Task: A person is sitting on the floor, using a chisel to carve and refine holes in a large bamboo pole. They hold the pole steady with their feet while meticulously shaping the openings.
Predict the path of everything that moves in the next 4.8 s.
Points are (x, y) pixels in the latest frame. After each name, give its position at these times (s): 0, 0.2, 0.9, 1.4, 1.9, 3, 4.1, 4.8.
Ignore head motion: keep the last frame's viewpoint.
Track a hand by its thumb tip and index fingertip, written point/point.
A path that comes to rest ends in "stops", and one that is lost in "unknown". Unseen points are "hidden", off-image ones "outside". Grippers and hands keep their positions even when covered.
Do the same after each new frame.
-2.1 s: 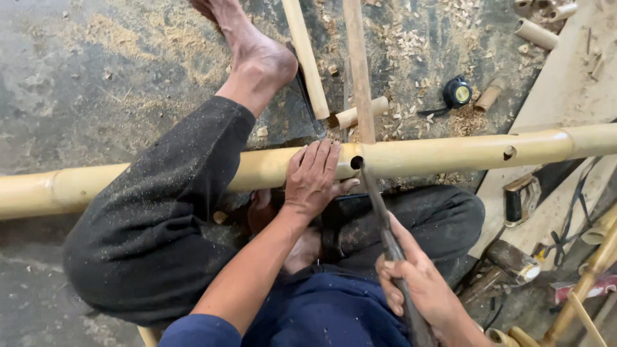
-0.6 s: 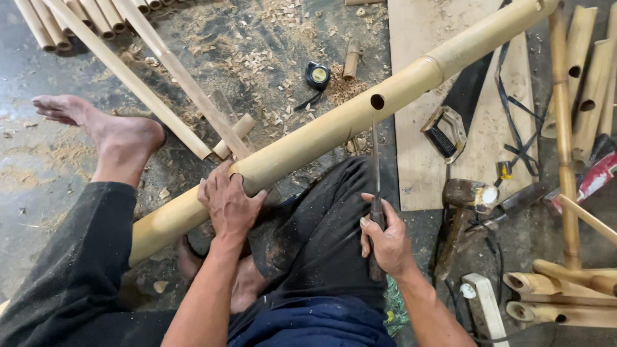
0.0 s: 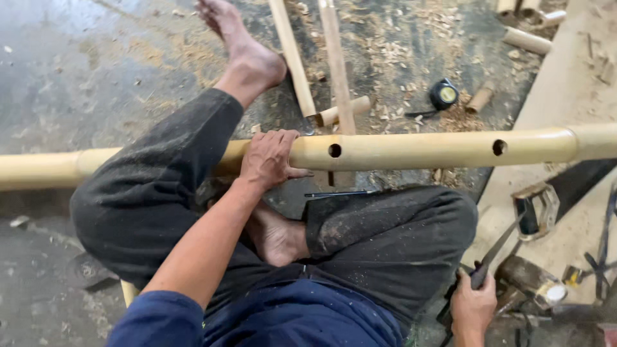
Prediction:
large bamboo pole with holes: (316, 153) (316, 153) (312, 152) (307, 150) (304, 140) (317, 155) (310, 150) (310, 150)
long knife with dark handle: (482, 270) (472, 274) hidden hidden hidden hidden (462, 268) (460, 275)
long thin bamboo stick: (337, 63) (337, 63) (337, 63) (341, 40) (373, 34) (388, 37) stops
left hand: (311, 179)/(299, 142) (309, 178)/(288, 145) (282, 154)/(288, 150) (283, 147)/(284, 137) (281, 135)/(283, 128) (299, 174)/(300, 137) (311, 127)/(301, 105) (319, 117)/(309, 103)
right hand: (464, 273)/(480, 273) (455, 287)/(473, 287) (433, 135)/(443, 126) (320, 67)/(329, 72) (343, 25)/(360, 28) (417, 141)/(426, 121) (440, 290)/(458, 292) (482, 298)/(497, 308)

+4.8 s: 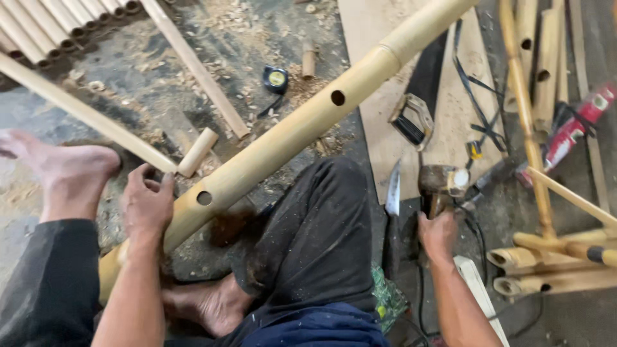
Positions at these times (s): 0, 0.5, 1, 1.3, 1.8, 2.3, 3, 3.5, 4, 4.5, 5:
large bamboo pole with holes: (189, 210) (188, 211) (169, 225) stops
wooden mallet: (442, 185) (446, 188) (383, 212) (246, 248) (95, 130) (36, 176) (22, 197) (58, 221) (76, 267) (71, 183) (108, 164)
thin metal chisel: hidden (425, 184) (365, 191) (243, 243) (103, 242) (144, 242) (161, 223) (161, 220) (160, 218) (160, 215) (142, 224)
left hand: (168, 180)/(150, 173) (174, 211)/(152, 198) (286, 266)/(291, 243) (260, 267)/(267, 277) (119, 241)/(130, 231) (153, 238)/(162, 228) (172, 221)/(179, 219) (219, 208)/(219, 218) (209, 209)/(215, 222) (167, 218)/(178, 213) (151, 225)/(156, 213)
right hand: (422, 218)/(438, 217) (428, 213)/(443, 226) (372, 247)/(382, 239) (289, 273)/(298, 250) (164, 206)/(186, 157) (100, 237)/(80, 181) (82, 238)/(99, 224) (121, 252)/(133, 228) (132, 237)/(129, 234) (158, 213)/(187, 207) (176, 193)/(213, 186)

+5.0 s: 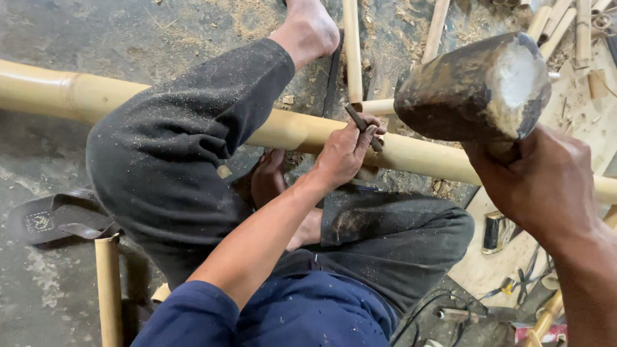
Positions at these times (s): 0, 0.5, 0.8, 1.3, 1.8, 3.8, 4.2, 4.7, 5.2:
wooden mallet: (472, 91) (497, 63) (399, 120) (431, 76) (386, 101) (422, 186) (454, 216) (446, 215) (423, 246)
thin metal chisel: (363, 127) (371, 123) (364, 114) (375, 144) hidden (377, 171) (385, 179) (378, 173) (394, 171)
left hand: (374, 135)/(379, 131) (381, 138)/(386, 131) (370, 141)/(372, 140) (381, 149)/(385, 140) (382, 152)/(378, 149) (375, 175)/(384, 173) (377, 182)/(388, 181) (390, 180)/(387, 177) (399, 171)/(394, 172)
right hand: (471, 149)/(516, 175) (481, 117)/(523, 151) (467, 145)/(478, 151) (467, 129)/(482, 135) (455, 138)/(461, 136) (442, 232)/(446, 222) (427, 247)/(432, 257) (421, 246)/(425, 253) (455, 287)/(444, 250)

